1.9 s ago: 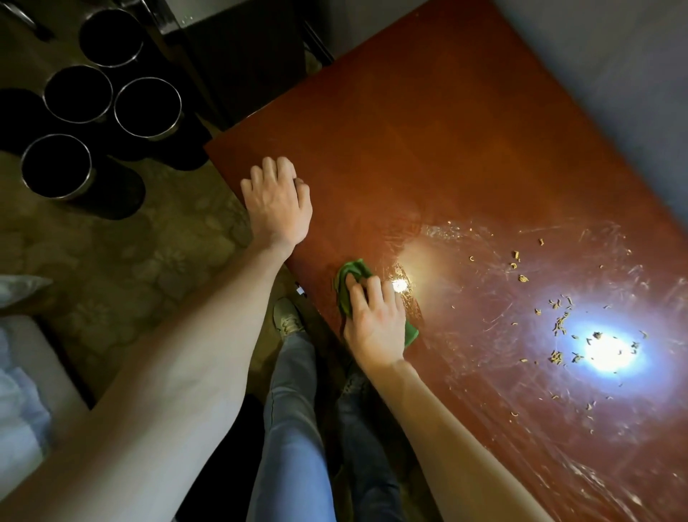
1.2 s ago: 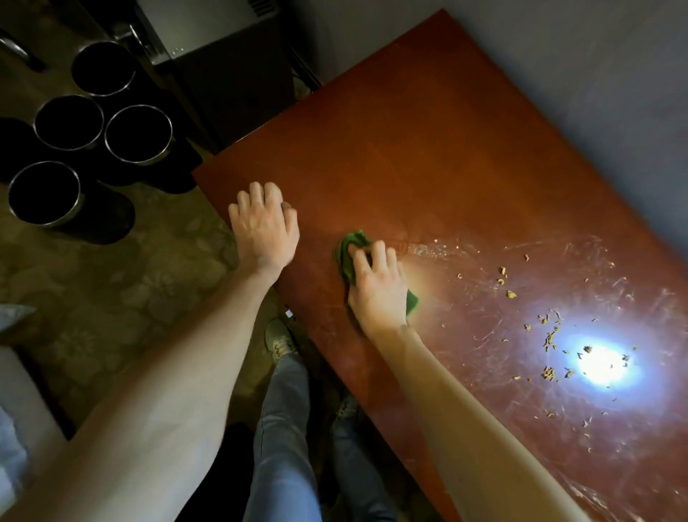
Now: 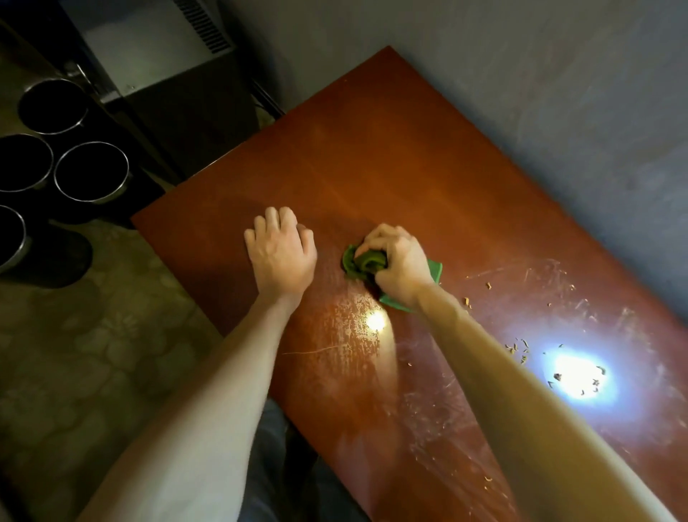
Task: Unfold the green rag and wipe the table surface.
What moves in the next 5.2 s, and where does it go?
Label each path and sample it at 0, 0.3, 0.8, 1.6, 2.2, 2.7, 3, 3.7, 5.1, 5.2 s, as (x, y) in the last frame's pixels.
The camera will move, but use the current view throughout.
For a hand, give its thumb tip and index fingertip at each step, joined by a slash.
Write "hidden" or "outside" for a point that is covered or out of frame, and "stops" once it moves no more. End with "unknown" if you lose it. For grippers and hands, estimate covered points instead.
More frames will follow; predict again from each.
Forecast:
dark green rag: (385, 272) (380, 291) (415, 290) (449, 227) (486, 251) (486, 264) (464, 275) (494, 216) (572, 258) (588, 259)
left hand: (292, 227)/(289, 234) (295, 226)/(286, 231) (298, 227)/(287, 231) (401, 215)/(391, 217) (398, 214)/(387, 218) (401, 212)/(386, 213) (425, 211)/(413, 202) (447, 186)/(444, 160) (454, 187)/(447, 158) (454, 186)/(447, 157)
right hand: (382, 272)/(357, 262) (370, 304)/(362, 276) (405, 299)/(414, 274) (442, 223)/(446, 194) (483, 237)/(485, 216) (481, 258)/(467, 239) (452, 274)/(452, 249) (481, 219)/(487, 193) (568, 265)/(571, 235) (584, 262)/(587, 234)

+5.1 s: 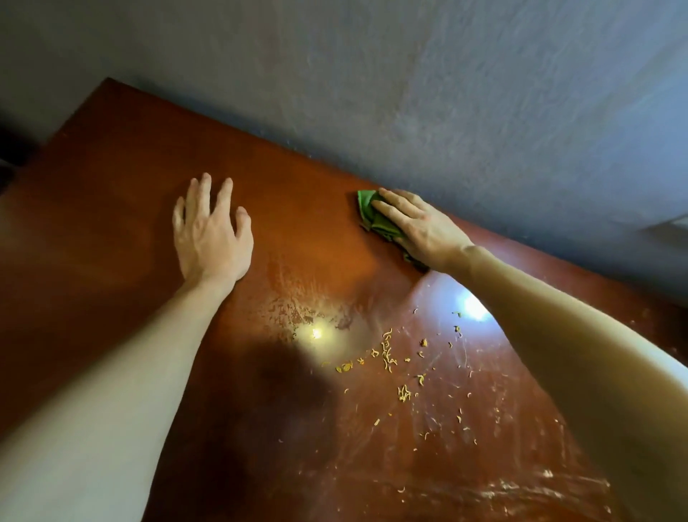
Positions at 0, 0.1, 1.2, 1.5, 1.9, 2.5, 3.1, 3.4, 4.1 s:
dark green rag: (392, 223) (405, 217) (422, 265) (414, 262) (413, 268) (394, 314) (355, 294) (322, 231) (261, 266)
left hand: (241, 207)/(221, 178) (241, 205)/(221, 178) (240, 205)/(221, 180) (242, 205)/(221, 179) (240, 206)/(220, 179) (242, 206)/(221, 179) (233, 223)/(221, 196) (215, 261)/(211, 230) (198, 257)/(185, 231)
right hand: (391, 231)/(382, 202) (403, 221)/(393, 194) (428, 279)/(402, 245) (414, 277)/(398, 242) (423, 284)/(394, 248) (408, 336)/(371, 295) (364, 309)/(322, 289) (324, 241)/(293, 213) (254, 273)/(211, 263)

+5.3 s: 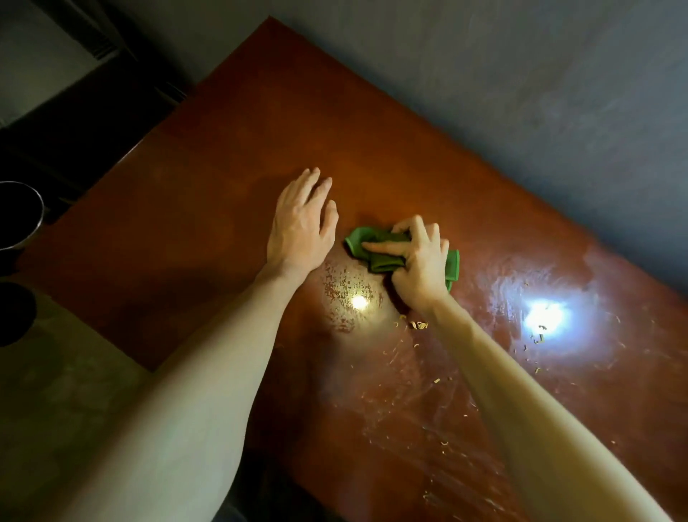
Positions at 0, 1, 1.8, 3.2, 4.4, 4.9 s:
dark green rag: (398, 254) (278, 261) (268, 290) (362, 345) (395, 355) (401, 368)
left hand: (330, 199)/(325, 178) (194, 232)/(198, 216) (193, 232)/(201, 226) (337, 276)/(353, 251) (375, 301)/(393, 264) (383, 302)/(392, 263)
right hand: (403, 264)/(368, 242) (270, 272)/(241, 270) (264, 310)/(239, 316) (339, 356)/(363, 324) (384, 372)/(393, 331) (390, 387)/(395, 345)

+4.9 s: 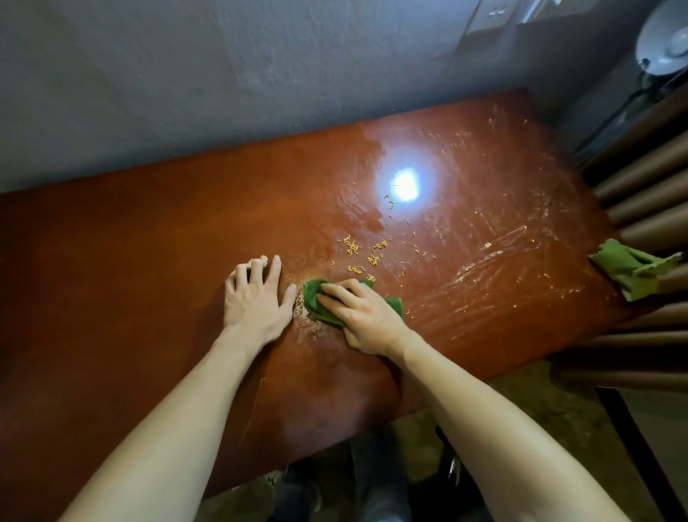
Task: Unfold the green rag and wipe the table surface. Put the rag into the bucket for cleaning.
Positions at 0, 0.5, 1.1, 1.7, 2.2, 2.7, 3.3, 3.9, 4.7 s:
dark green rag: (344, 305) (358, 284) (342, 283) (409, 178) (425, 130) (414, 86) (383, 128) (381, 131) (389, 169)
left hand: (292, 284)/(273, 257) (294, 277)/(281, 245) (299, 265)/(284, 238) (403, 161)/(387, 136) (421, 123)/(399, 106) (369, 99)/(360, 85) (371, 118)/(368, 130) (344, 148)/(342, 140) (342, 145)/(339, 132)
right hand: (350, 322)/(328, 297) (359, 302)/(338, 277) (344, 297)/(324, 273) (411, 129)/(385, 142) (437, 76)/(418, 95) (461, 24)/(456, 54) (371, 131)/(379, 114) (372, 126)/(381, 118) (380, 160)/(391, 164)

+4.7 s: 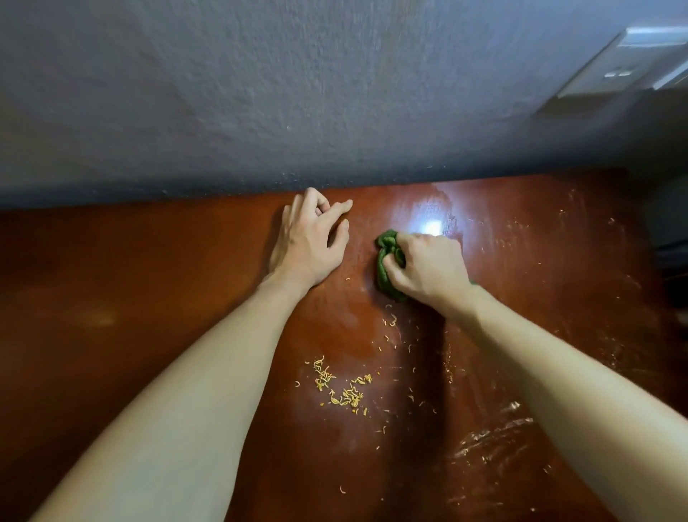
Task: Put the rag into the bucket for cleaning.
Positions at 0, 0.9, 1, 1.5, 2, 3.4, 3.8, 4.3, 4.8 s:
dark green rag: (400, 265) (365, 290) (370, 253) (447, 199) (500, 192) (579, 237) (597, 218) (599, 255) (589, 266)
left hand: (343, 219)/(344, 198) (335, 213)/(334, 203) (338, 217)/(335, 202) (351, 223)/(354, 196) (351, 221)/(356, 194) (511, 207)/(504, 187) stops
right hand: (390, 252)/(405, 256) (351, 289)/(368, 285) (355, 244)/(366, 234) (441, 209)/(447, 180) (498, 201)/(509, 174) (581, 245)/(584, 218) (593, 226)/(615, 203) (597, 266)/(602, 233) (587, 274)/(590, 240)

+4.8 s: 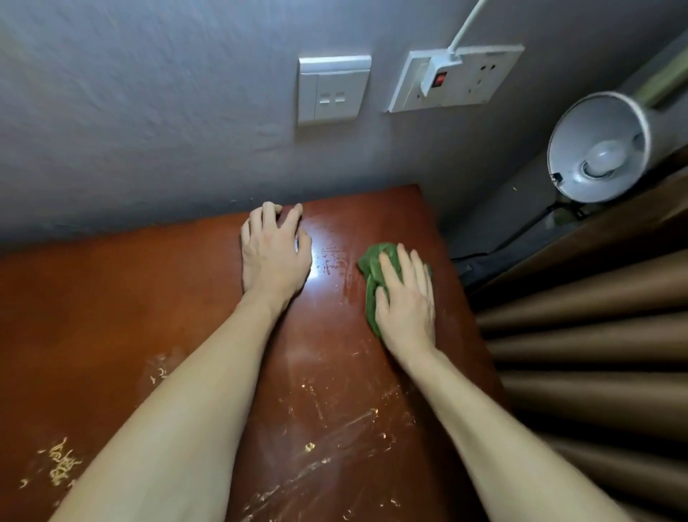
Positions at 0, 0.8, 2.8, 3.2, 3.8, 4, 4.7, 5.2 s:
dark green rag: (387, 282) (347, 235) hidden hidden (391, 330) (402, 293) (401, 278) (380, 239)
light green cloth with zigzag edges: hidden hidden hidden hidden (277, 271) (249, 275) stops
left hand: (297, 233)/(293, 211) (299, 218)/(297, 206) unknown
right hand: (384, 290)/(386, 256) (340, 241)/(343, 210) unknown

